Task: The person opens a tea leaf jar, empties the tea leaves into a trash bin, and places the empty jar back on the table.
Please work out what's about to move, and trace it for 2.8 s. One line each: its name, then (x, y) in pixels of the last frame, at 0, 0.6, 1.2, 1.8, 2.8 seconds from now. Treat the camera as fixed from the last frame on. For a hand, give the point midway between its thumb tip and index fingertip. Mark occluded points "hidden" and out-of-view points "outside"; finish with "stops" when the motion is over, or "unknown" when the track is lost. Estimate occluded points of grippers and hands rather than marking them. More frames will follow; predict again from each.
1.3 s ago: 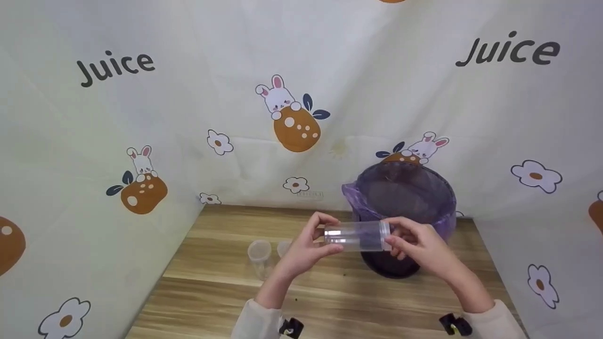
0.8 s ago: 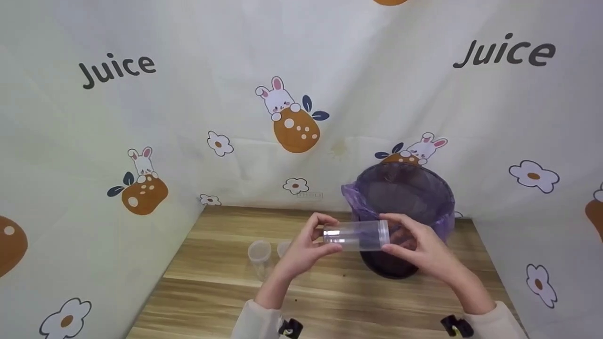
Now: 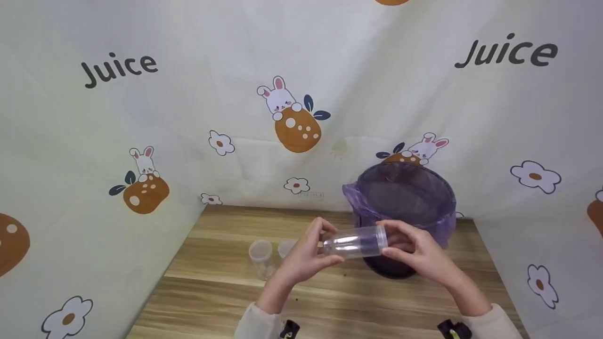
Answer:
clear plastic jar with lid: (355, 242) (346, 249) (311, 230) (258, 218) (236, 248)
left hand: (337, 249) (334, 255) (307, 236) (257, 223) (232, 252)
right hand: (375, 240) (352, 245) (360, 246) (378, 249) (390, 247)

